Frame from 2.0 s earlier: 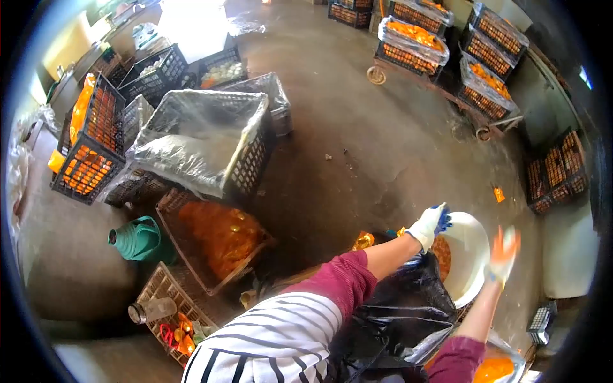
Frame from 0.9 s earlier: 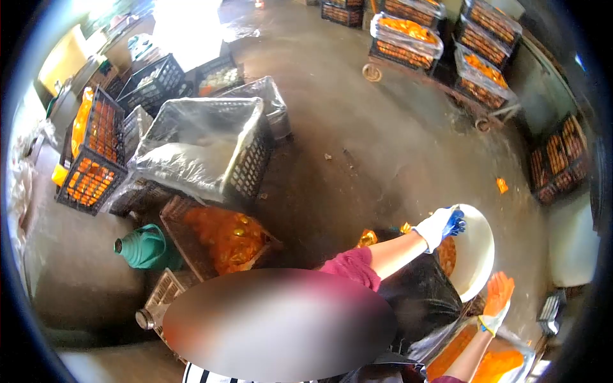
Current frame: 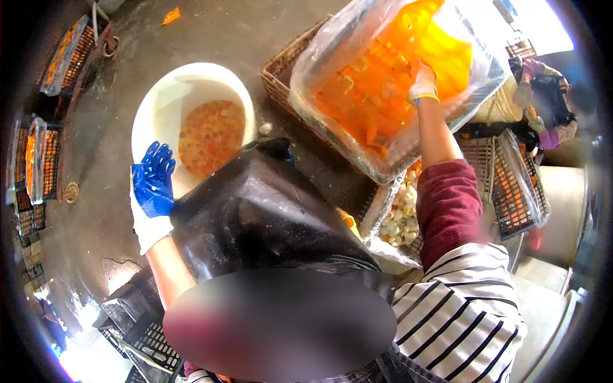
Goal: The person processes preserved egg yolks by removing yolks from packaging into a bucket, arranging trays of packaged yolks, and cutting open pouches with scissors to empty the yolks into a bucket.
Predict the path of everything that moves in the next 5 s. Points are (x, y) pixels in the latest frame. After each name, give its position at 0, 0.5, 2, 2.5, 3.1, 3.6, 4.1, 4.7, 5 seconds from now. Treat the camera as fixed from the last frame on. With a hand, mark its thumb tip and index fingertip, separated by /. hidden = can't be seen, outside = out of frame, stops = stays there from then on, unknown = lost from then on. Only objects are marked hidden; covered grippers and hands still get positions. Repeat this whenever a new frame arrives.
left hand: (137, 164)/(154, 145) (143, 158)/(161, 143) (138, 159)/(148, 152) (138, 164)/(146, 154) (147, 151)/(157, 144) (146, 157)/(161, 148) (133, 162)/(141, 148) (126, 178)/(133, 173) (143, 158)/(143, 156)
right hand: (413, 60)/(407, 64) (370, 111)/(375, 104) (329, 113)/(331, 106) (313, 117)/(316, 109) (305, 111)/(307, 102) (241, 78)/(241, 77) (141, 143)/(139, 143) (164, 139)/(174, 134) (188, 127)/(185, 125)

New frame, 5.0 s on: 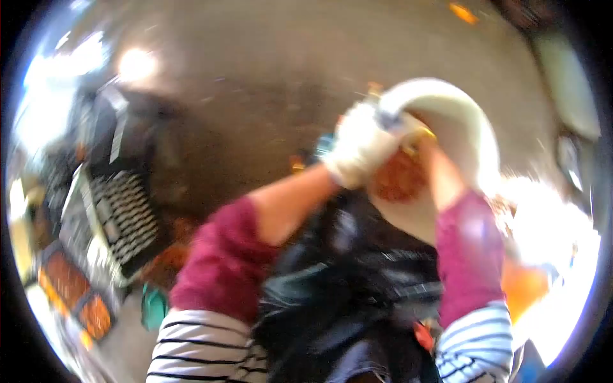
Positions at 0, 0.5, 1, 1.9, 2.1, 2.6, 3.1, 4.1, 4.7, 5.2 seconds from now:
small pale yolk piece: hidden hidden hidden hidden hidden hidden hidden (452, 237) (438, 208) (437, 204)
left hand: (400, 125)/(396, 116) (393, 122)/(374, 89) (387, 128)/(383, 119) (458, 223)/(460, 211) (458, 227)/(463, 213) (459, 214)/(465, 199) (449, 207)/(459, 197) (468, 241)/(465, 215) (454, 206)/(458, 190) (449, 208)/(456, 188)
right hand: (404, 120)/(401, 112) (409, 122)/(405, 114) (462, 183)/(459, 181) (469, 190)/(466, 185) (492, 230)/(482, 219) (507, 289)/(504, 270) (431, 342)/(430, 340) (446, 268)/(447, 261) (504, 284)/(507, 271) (515, 247)/(513, 231)

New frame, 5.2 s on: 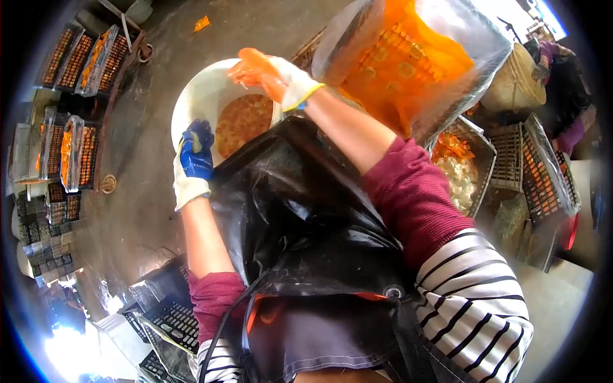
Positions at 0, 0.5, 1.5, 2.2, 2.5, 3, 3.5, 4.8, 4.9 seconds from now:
plastic-lined crate with orange inner bag: (407, 67) (407, 67) (407, 67) (420, 79) (415, 84) (390, 91) (396, 48) (384, 73) (380, 76)
small pale yolk piece: (193, 142) (196, 141) (207, 119) hidden hidden hidden hidden hidden hidden
left hand: (191, 136)/(197, 122) (190, 131)/(198, 122) (201, 109)/(217, 100) (448, 93)/(444, 108) (366, 67)/(381, 82) (174, 114)/(195, 103) (116, 206)/(129, 190) (257, 88)/(263, 81) (231, 96)/(237, 87)
right hand: (247, 62)/(235, 66) (367, 82)/(369, 81) (375, 106)/(370, 114) (386, 150)/(379, 153) (400, 149)/(390, 157) (429, 128)/(429, 121) (442, 82)/(440, 82) (444, 88)/(454, 70) (436, 81)/(446, 57)

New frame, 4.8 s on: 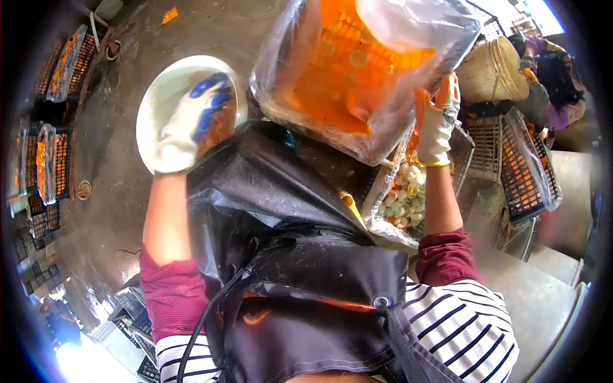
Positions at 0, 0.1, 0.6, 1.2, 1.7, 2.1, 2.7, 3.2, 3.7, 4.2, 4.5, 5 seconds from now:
left hand: (217, 91)/(224, 82) (190, 102)/(197, 91) (145, 173)/(151, 163) (129, 164)/(137, 154) (144, 148)/(154, 140) (146, 149)/(154, 141) (149, 147)/(159, 140) (152, 148)/(161, 141) stops
right hand: (422, 87)/(435, 68) (415, 81)/(428, 55) (331, 107)/(329, 100) (363, 105)/(361, 93) (366, 123)/(361, 119) (373, 100)/(369, 93) (370, 128)/(365, 121) (389, 141)/(383, 129) (372, 121)/(365, 109) (382, 127)/(377, 117) (386, 99)/(388, 94) (372, 130)/(372, 125)

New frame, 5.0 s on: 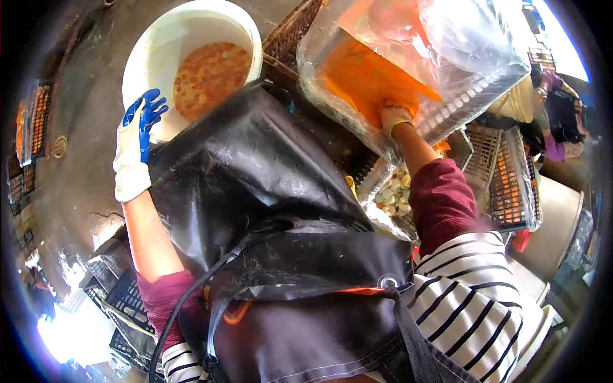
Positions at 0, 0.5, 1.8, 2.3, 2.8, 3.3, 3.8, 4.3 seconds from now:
right hand: (385, 115)/(384, 110) (382, 109)/(380, 104) (428, 120)/(424, 104) (429, 115)/(429, 106) (394, 92)/(392, 79) (343, 84)/(338, 77) (375, 101)/(376, 92) (463, 114)/(467, 114)

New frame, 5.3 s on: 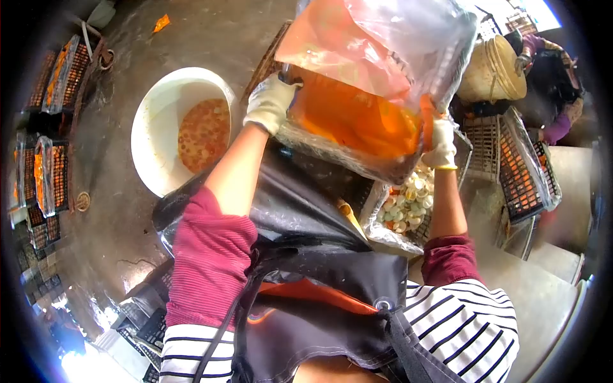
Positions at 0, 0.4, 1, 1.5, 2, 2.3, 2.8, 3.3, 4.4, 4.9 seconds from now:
plastic-lined crate with orange inner bag: (372, 86) (331, 33) (101, 108) (127, 273) (169, 264) (169, 270) (158, 267) stops
brown slatted plastic crate: (270, 72) (270, 72) (270, 72) (270, 72) (270, 72) (270, 72) (270, 72) (331, 96) (331, 66) (316, 56)
left hand: (299, 83)/(283, 82) (227, 14)/(219, 26) (38, 227)/(36, 211) (121, 311)/(119, 310) (176, 308)/(173, 309) (175, 312)/(181, 313) (153, 289)/(148, 284) (156, 271)/(155, 263) (192, 284)/(191, 281) (181, 280)/(181, 277)
right hand: (426, 97)/(422, 105) (429, 6)/(419, 1) unknown

